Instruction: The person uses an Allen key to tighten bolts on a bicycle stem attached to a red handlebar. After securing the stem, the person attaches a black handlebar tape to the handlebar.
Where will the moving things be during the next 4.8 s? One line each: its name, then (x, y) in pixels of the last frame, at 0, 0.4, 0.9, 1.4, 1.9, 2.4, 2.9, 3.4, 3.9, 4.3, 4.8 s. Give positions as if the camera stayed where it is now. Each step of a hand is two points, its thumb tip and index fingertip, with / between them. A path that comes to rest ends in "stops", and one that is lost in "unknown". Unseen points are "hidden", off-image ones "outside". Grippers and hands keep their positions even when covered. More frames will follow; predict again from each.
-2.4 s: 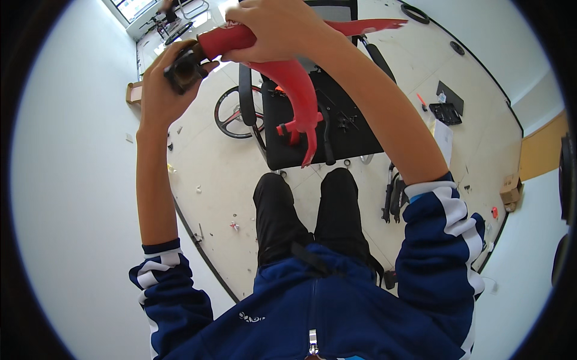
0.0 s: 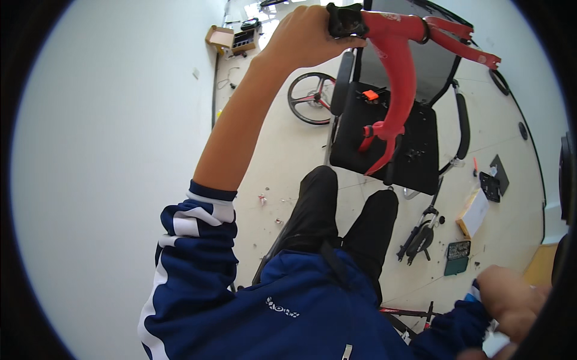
red bicycle frame with fork and stem: (399, 65) (403, 72) (401, 73) (405, 83) (402, 81) (402, 78) (403, 76) (421, 80) (412, 72) (405, 60) (411, 59)
black handlebar with grips: (396, 151) (396, 151) (396, 151) (396, 151) (396, 151) (396, 151) (396, 151) (396, 151) (401, 138) (416, 128) (514, 42)
left hand: (357, 47)/(336, 32) (357, 41)/(336, 30) (338, 46)/(314, 36) (369, 46)/(354, 34) (366, 50)/(350, 37) (363, 55)/(337, 38) (363, 58)/(339, 38) (374, 40)/(356, 25) (360, 40)/(335, 32) (365, 36)/(345, 34) (384, 36)/(359, 36)
right hand: (454, 342)/(491, 330) (433, 140)/(455, 141) (402, 270)/(414, 239) (407, 326)/(423, 293) (411, 325)/(430, 292) (438, 352)/(468, 317) (452, 341)/(484, 304) (449, 207)/(469, 201) (384, 162)/(399, 163) (411, 165)/(410, 172) (485, 129)/(476, 137)

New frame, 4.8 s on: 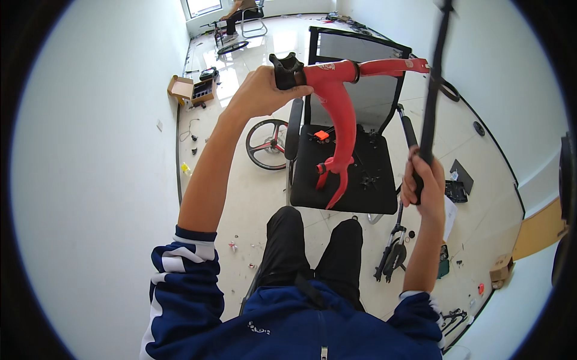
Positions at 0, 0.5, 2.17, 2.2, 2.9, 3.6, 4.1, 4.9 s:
red bicycle frame with fork and stem: (340, 108) (339, 105) (319, 83) (329, 109) (330, 108) (337, 99) (345, 120) (349, 121)
black handlebar with grips: (437, 63) (319, 11) (260, 49) (256, 52) (217, 63) (286, 52) (300, 45) (314, 42)
small black stem faceplate: (366, 183) (366, 183) (366, 183) (366, 183) (358, 182) (352, 30) (296, 32) (315, 22)
left hand: (313, 93)/(293, 95) (311, 66)/(292, 82) (273, 64)/(273, 40) (272, 64)/(269, 42) (263, 62)/(253, 44) (293, 69)/(290, 39) (310, 60)/(305, 55) (315, 59)/(305, 36)
right hand: (414, 155)/(407, 164) (359, 112)/(361, 103) (341, 126)/(342, 118) (365, 123)/(357, 117) (355, 185)/(364, 179) (360, 52)/(360, 30) (303, 36)/(306, 28) (328, 30)/(311, 16)

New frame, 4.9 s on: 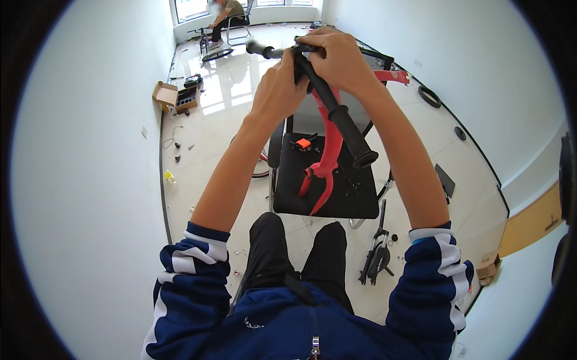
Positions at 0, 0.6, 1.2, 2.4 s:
red bicycle frame with fork and stem: (330, 130) (332, 134) (341, 116) (330, 121)
black handlebar with grips: (301, 59) (303, 63) (302, 66) (275, 67)
small black stem faceplate: (303, 46) (303, 54) (303, 56) (280, 52)
left hand: (301, 76)/(294, 55) (309, 77)/(293, 53) (305, 78)/(298, 49) (294, 72)/(271, 43)
right hand: (314, 51)/(300, 37) (314, 58)/(308, 49) (311, 60)/(307, 54) (286, 55)/(278, 50)

